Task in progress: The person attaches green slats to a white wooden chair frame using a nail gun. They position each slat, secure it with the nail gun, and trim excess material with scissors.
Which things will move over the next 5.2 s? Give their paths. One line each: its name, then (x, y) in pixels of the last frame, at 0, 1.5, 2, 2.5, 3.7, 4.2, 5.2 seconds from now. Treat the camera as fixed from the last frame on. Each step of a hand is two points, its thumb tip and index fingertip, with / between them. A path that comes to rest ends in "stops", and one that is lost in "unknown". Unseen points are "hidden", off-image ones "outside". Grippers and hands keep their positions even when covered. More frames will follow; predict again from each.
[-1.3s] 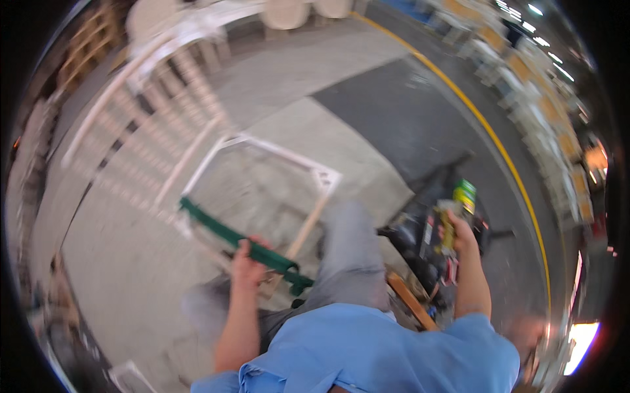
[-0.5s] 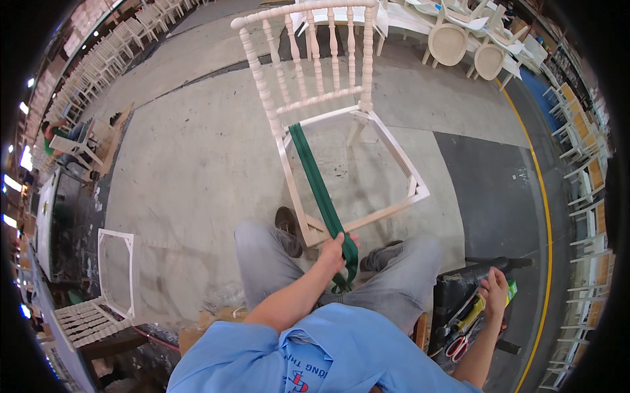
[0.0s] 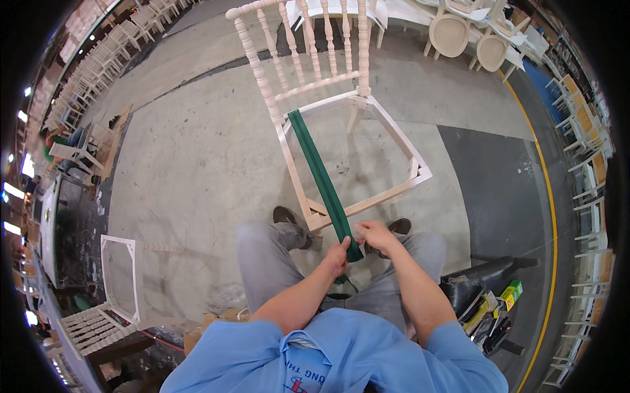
yellow pneumatic nail gun: (478, 314) (478, 314) (478, 314) (478, 314) (478, 314) (487, 305) (359, 212)
green webbing strap: (325, 185) (314, 157) (311, 160) (308, 181) (306, 166) (315, 167) (328, 160)
left hand: (347, 235)/(358, 238) (346, 220)/(346, 193) (346, 221)/(344, 195) (300, 198)/(307, 202) (325, 195)/(328, 199) (328, 201)/(330, 205) (342, 204)/(337, 208)
right hand: (352, 224)/(352, 230) (351, 214)/(331, 218) (342, 206)/(330, 205) (340, 222)/(334, 223) (470, 250)/(464, 251) (484, 306)/(491, 299) (348, 217)/(357, 217)

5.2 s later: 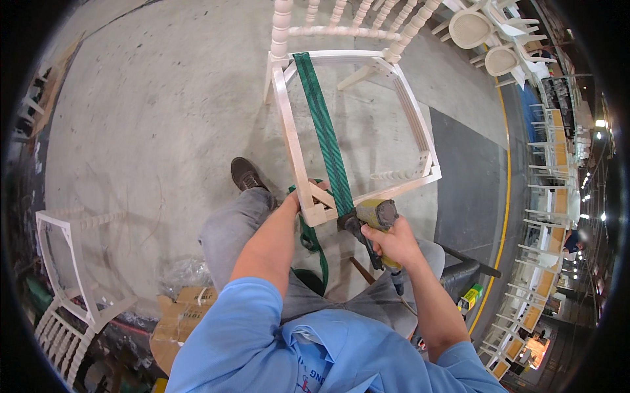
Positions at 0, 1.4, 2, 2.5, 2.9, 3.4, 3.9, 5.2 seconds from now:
yellow pneumatic nail gun: (377, 228) (448, 255) (431, 269) (382, 227) (377, 224) (373, 225) (467, 249) (463, 317)
green webbing strap: (325, 133) (317, 137) (319, 149) (320, 127) (321, 128) (321, 126) (320, 132) (314, 129)
left hand: (332, 189)/(324, 191) (300, 222)/(287, 213) (347, 244)/(343, 241) (336, 171)/(340, 176) (335, 171)/(340, 178) (336, 171)/(341, 179) (341, 208)/(336, 205) (334, 217)/(327, 216)
right hand: (361, 230)/(368, 227) (439, 249)/(438, 247) (421, 268)/(420, 263) (365, 223)/(370, 226) (360, 220)/(366, 225) (354, 223)/(361, 226) (462, 239)/(457, 231) (426, 337)/(432, 333)

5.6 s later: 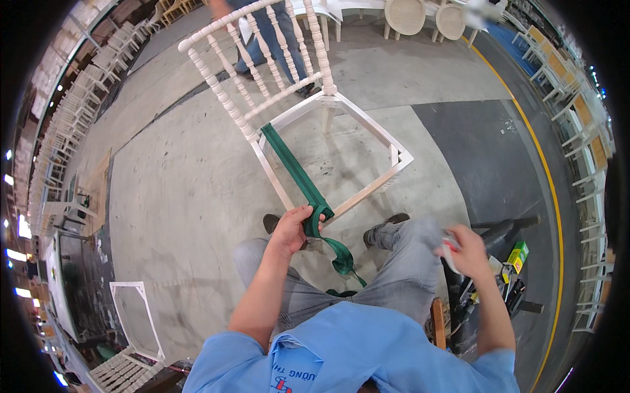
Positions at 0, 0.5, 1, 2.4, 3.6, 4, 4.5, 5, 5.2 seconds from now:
red-handled scissors: (450, 253) (350, 210) (342, 214) (483, 317) stops
green webbing strap: (295, 170) (294, 172) (294, 173) (274, 208) stops
green webbing strap: hidden hidden hidden (337, 256) (358, 245) (361, 250) (363, 248) (358, 219) (354, 198)
left hand: (309, 206)/(316, 209) (305, 207)/(313, 210) (308, 209)/(313, 207) (338, 273)/(329, 266) (350, 242)/(352, 236) (345, 232)/(348, 234) (353, 240)/(346, 228) (343, 190)/(340, 187) (328, 151)/(324, 153)
right hand: (439, 254)/(450, 232) (363, 216)/(353, 205) (352, 222)/(344, 212) (489, 254)/(498, 245) (361, 238)/(359, 237) (367, 239)/(366, 230) (368, 235)/(370, 229) (354, 227)/(353, 205) (365, 233)/(366, 213)

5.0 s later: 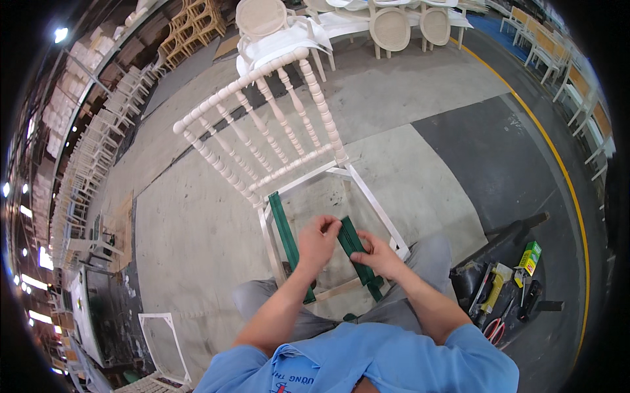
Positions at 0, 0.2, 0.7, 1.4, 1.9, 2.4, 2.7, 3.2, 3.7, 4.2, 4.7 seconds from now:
yellow pneumatic nail gun: (492, 288) (492, 288) (492, 288) (492, 288) (492, 288) (492, 288) (492, 288) (493, 288) (489, 247) (347, 171) (342, 171)
green webbing strap: (354, 249) (353, 228) (359, 225) (359, 226) (360, 226) (360, 228) (359, 226) (354, 228) (359, 222) stops
left hand: (337, 224)/(335, 221) (324, 189)/(321, 191) (327, 173)/(326, 175) (329, 170)/(328, 173) (331, 184)/(329, 174) (328, 190)/(329, 174) (324, 190)/(328, 171) (318, 183)/(324, 170) (324, 189)/(329, 168) (329, 188)/(331, 169) (334, 188)/(335, 171)
right hand: (352, 256)/(350, 236) (367, 260)/(368, 241) (353, 194)/(354, 181) (333, 181)/(333, 167) (334, 183)/(333, 167) (333, 184)/(331, 168) (392, 190)/(393, 181) (496, 296)/(499, 300) (483, 250)/(492, 238) (337, 163)/(343, 168) (333, 166)/(340, 172)

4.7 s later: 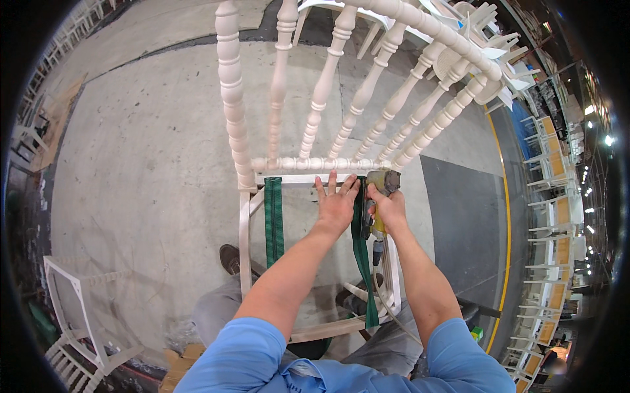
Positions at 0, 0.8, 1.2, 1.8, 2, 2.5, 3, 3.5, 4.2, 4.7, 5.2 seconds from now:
yellow pneumatic nail gun: (379, 197) (378, 198) (373, 197) (377, 197) (381, 197) (454, 266) (464, 353) (444, 351) (447, 357) stops
white wooden chair frame: (313, 180) (313, 180) (313, 180) (313, 180) (313, 180) (313, 180) (313, 180) (313, 180) (313, 180) (323, 166) (313, 163)
green webbing strap: (361, 251) (361, 251) (362, 250) (362, 251) (362, 250) (367, 250) (351, 258) (344, 253) (355, 257) (345, 233) (349, 220)
left hand: (346, 202)/(356, 182) (355, 208)/(348, 206) (352, 208)/(349, 210) (353, 208)/(348, 211) (355, 209)/(349, 210) (370, 229)/(374, 232) (356, 297)/(360, 306) (343, 298)/(349, 304) (364, 312)/(370, 321) (368, 303)/(349, 289) (366, 304)/(346, 293)
right hand: (369, 184)/(370, 192) (366, 185)/(365, 193) (361, 186)/(361, 194) (366, 186)/(366, 195) (368, 186)/(369, 194) (450, 243)/(447, 244) (469, 338)/(463, 338) (458, 343)/(458, 346) (370, 295)/(365, 297) (350, 297)/(352, 300) (350, 298)/(349, 292)

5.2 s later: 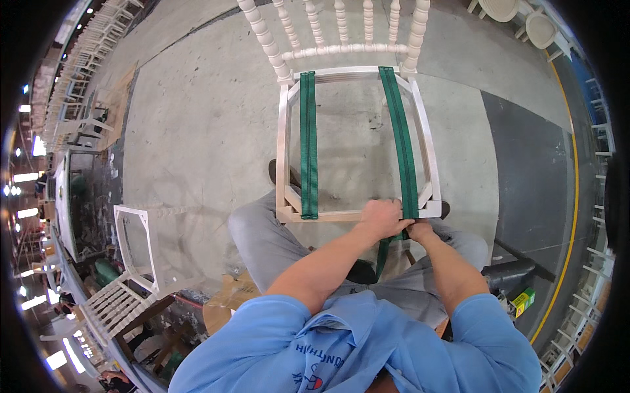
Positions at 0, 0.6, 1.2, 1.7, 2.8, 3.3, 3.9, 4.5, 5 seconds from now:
yellow pneumatic nail gun: (502, 307) (502, 307) (502, 307) (502, 307) (502, 307) (502, 307) (502, 307) (494, 314) (468, 215)
green webbing strap: (403, 142) (393, 140) (387, 138) (377, 144) (368, 155) (371, 151) (388, 127) (393, 123) (401, 125)
left hand: (412, 222)/(393, 210) (407, 217)/(386, 210) (409, 216)/(387, 208) (404, 221)/(392, 210) (396, 212)/(392, 225) (398, 190)/(398, 197) (413, 161)/(414, 164) (412, 164)/(414, 166) (415, 167)/(417, 171)
right hand: (404, 225)/(404, 220) (414, 211)/(395, 212) (410, 200)/(406, 191) (405, 195)/(398, 189) (385, 191)/(376, 195) (378, 186)/(369, 191) (458, 254)/(452, 252) (491, 314)/(501, 309) (457, 212)/(459, 212)

